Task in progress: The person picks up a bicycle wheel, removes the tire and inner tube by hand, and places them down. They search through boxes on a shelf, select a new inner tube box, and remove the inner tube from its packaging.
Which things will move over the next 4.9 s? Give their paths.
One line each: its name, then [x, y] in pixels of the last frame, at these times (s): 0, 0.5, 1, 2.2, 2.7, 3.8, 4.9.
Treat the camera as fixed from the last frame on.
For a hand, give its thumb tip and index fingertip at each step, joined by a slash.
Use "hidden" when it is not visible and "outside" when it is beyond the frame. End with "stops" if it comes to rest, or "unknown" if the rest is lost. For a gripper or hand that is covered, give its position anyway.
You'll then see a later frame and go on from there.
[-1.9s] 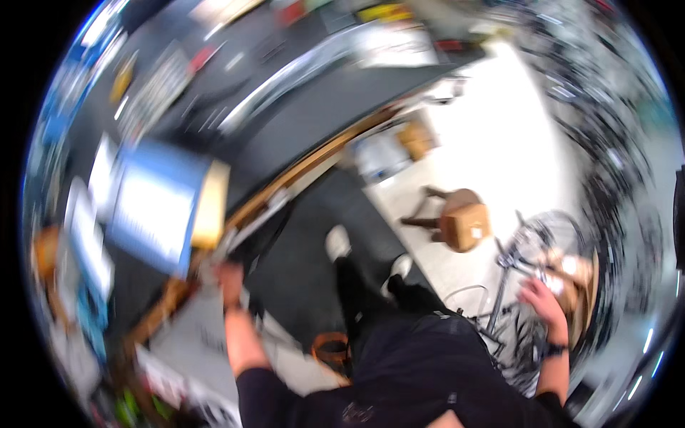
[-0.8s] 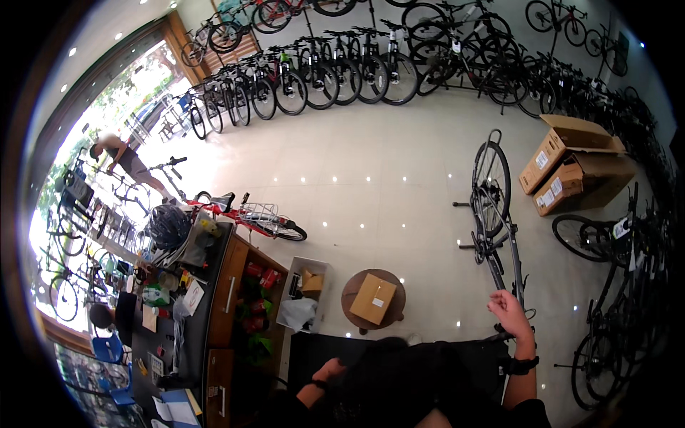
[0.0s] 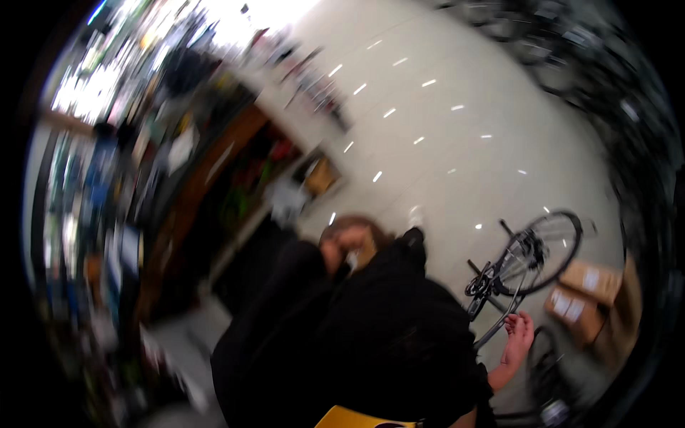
left hand: [365, 251]/[362, 247] [380, 222]/[376, 220] [453, 202]/[446, 206] [396, 27]/[391, 30] [418, 19]/[414, 23] outside outside
right hand: [521, 318]/[521, 312] [555, 129]/[551, 131] [541, 66]/[538, 69] [541, 62]/[541, 66] [517, 20]/[517, 23] outside [498, 6]/[501, 6]

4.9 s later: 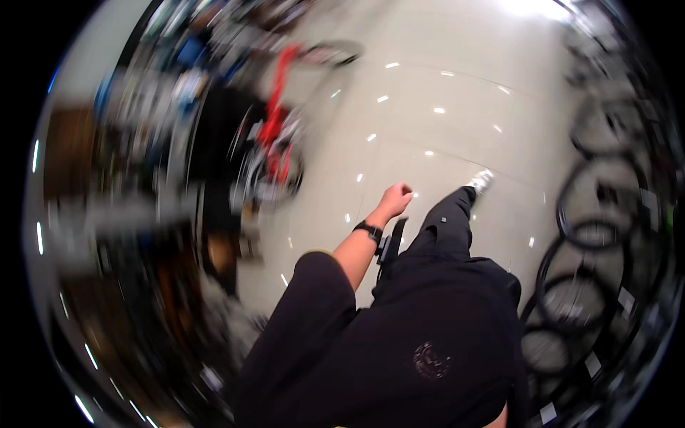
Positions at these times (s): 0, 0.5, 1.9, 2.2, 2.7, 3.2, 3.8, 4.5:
left hand: [407, 198]/[406, 194] [362, 350]/[362, 349] [267, 346]/[273, 349] [243, 332]/[248, 335] [214, 304]/[215, 305] [196, 275]/[200, 276] [175, 256]/[176, 257] [172, 257]/[173, 258]
right hand: [509, 349]/[508, 354] [526, 262]/[529, 269] [226, 269]/[230, 267] [219, 270]/[223, 271] [207, 257]/[210, 258] [171, 227]/[173, 228] [177, 184]/[180, 178] [183, 169]/[183, 165]

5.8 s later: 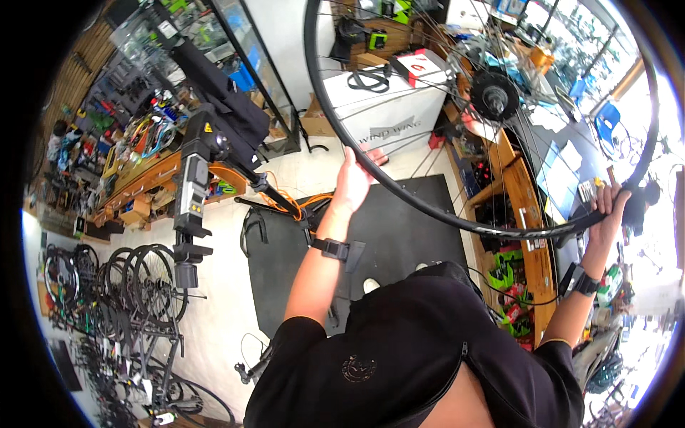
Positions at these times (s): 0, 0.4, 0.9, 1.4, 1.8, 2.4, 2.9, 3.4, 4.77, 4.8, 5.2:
black bicycle wheel with yellow rim tape: [487, 91] [495, 89] [465, 81] [444, 87] [431, 81] [431, 71] [422, 137] [414, 127] [408, 125] [406, 126] [385, 146]
quick-release skewer with white and orange tag: hidden hidden hidden hidden hidden hidden [453, 157] [444, 194] [452, 195] [451, 195] [460, 213]
left hand: [345, 149]/[366, 145] [337, 144]/[352, 138] [314, 159]/[326, 149] [289, 160]/[288, 133] [301, 198]/[284, 166] [285, 194]/[258, 166] [269, 166]/[262, 126] [284, 111]/[263, 110] [240, 133]/[247, 152] [240, 140]/[247, 158] [247, 251]/[263, 257]
right hand: [628, 189]/[614, 198] [618, 195]/[603, 201] [604, 179]/[590, 188] [580, 156]/[573, 158] [559, 168]/[556, 165] [562, 165]/[572, 150] [553, 153]/[543, 146] [547, 149]/[534, 153] [550, 125]/[541, 139] [548, 124]/[540, 138] [524, 92]/[519, 108]

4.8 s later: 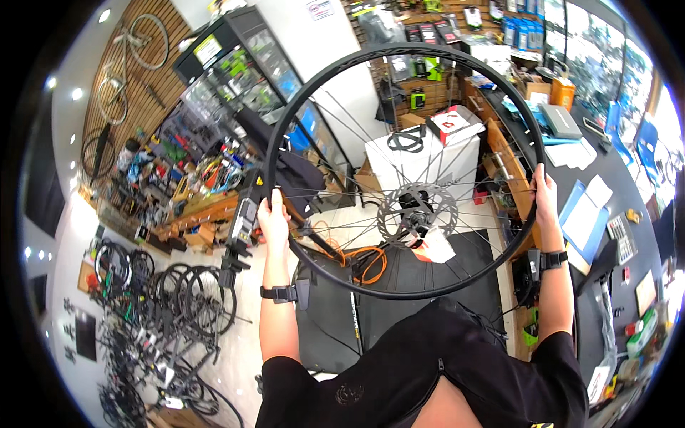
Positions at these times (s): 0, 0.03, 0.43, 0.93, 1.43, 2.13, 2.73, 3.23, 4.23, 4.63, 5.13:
black bicycle wheel with yellow rim tape: [409, 184] [407, 185] [388, 204] [378, 268] [420, 317] [394, 349] [369, 386] [363, 421] [359, 410] [395, 384] [399, 323]
quick-release skewer with white and orange tag: [426, 240] [425, 240] [432, 256] [438, 283] [458, 314] hidden hidden [415, 413] [411, 401] [441, 372] [425, 319]
left hand: [274, 189]/[280, 202] [274, 193]/[280, 206] [270, 265]/[282, 273] [312, 388]/[324, 382] [373, 402]/[368, 400] [375, 415]/[360, 416] outside outside outside outside outside
right hand: [540, 164]/[535, 181] [539, 163]/[533, 180] [511, 136]/[510, 154] [420, 136]/[427, 149] [392, 202]/[397, 192] [363, 236]/[354, 223] [304, 269]/[291, 259] [265, 329]/[264, 314] [310, 310]/[307, 291] [349, 314]/[338, 286] [395, 293]/[388, 268]

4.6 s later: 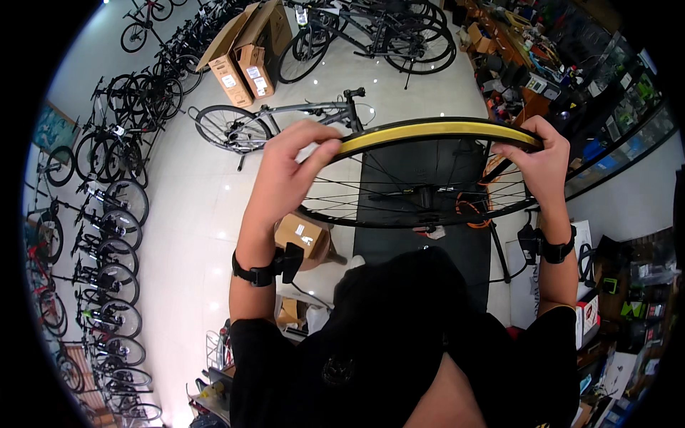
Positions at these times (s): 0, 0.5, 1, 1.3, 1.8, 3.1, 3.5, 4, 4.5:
black bicycle wheel with yellow rim tape: [425, 180] [464, 200] [485, 254] [493, 286] [518, 328] [562, 282] [568, 269] [569, 260] [560, 258]
quick-release skewer with white and orange tag: [430, 230] [466, 227] [470, 262] [480, 286] [515, 314] [548, 286] [554, 280] [555, 277] [545, 276]
small black skewer nut: hidden hidden hidden hidden hidden [535, 340] [546, 327] [549, 330] [532, 347]
left hand: [335, 146]/[333, 139] [327, 171]/[328, 163] [334, 231]/[327, 230] [335, 224]/[332, 222] [450, 215]/[448, 213] [561, 296]/[557, 299] [562, 284]/[558, 285] [561, 279]/[559, 281] [558, 277]/[557, 283]
right hand: [495, 143]/[517, 136] [492, 199]/[515, 194] [498, 269]/[506, 274] [497, 297]/[500, 301] [521, 338]/[521, 343] [567, 350]/[552, 351] [548, 327]/[542, 334] [558, 332]/[546, 331] [559, 338]/[536, 336]

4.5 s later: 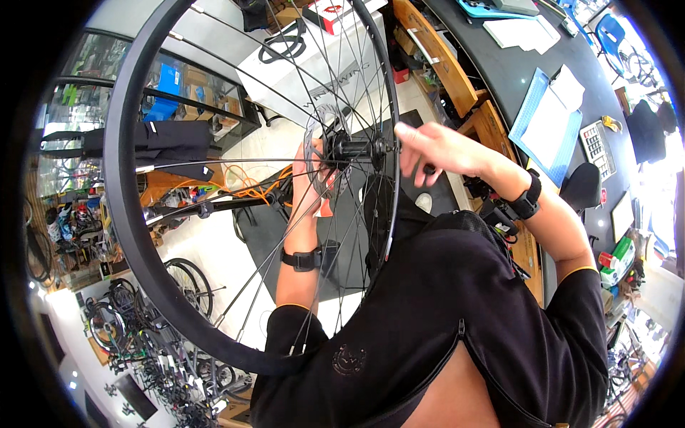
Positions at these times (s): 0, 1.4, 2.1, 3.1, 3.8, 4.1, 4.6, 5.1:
black bicycle wheel with yellow rim tape: [287, 166] [324, 118] [395, 123] [444, 151] [450, 146] [452, 142] [451, 140] [449, 131]
quick-release skewer with white and orange tag: [321, 177] hidden [268, 201] [324, 153] [324, 163] [322, 160] [323, 163] [321, 157]
left hand: [313, 153]/[321, 143] [334, 117]/[339, 118] [262, 182]/[265, 185] [315, 145]/[321, 142] [312, 157]/[317, 154] [311, 154]/[316, 151] [310, 154]/[316, 153] [311, 148]/[315, 149]
right hand: [400, 121]/[409, 162] [284, 162]/[321, 150] [395, 127]/[401, 126] [458, 154]/[465, 149] [472, 155]/[478, 145] [470, 156]/[476, 142] [468, 153]/[477, 140] [458, 154]/[461, 143]

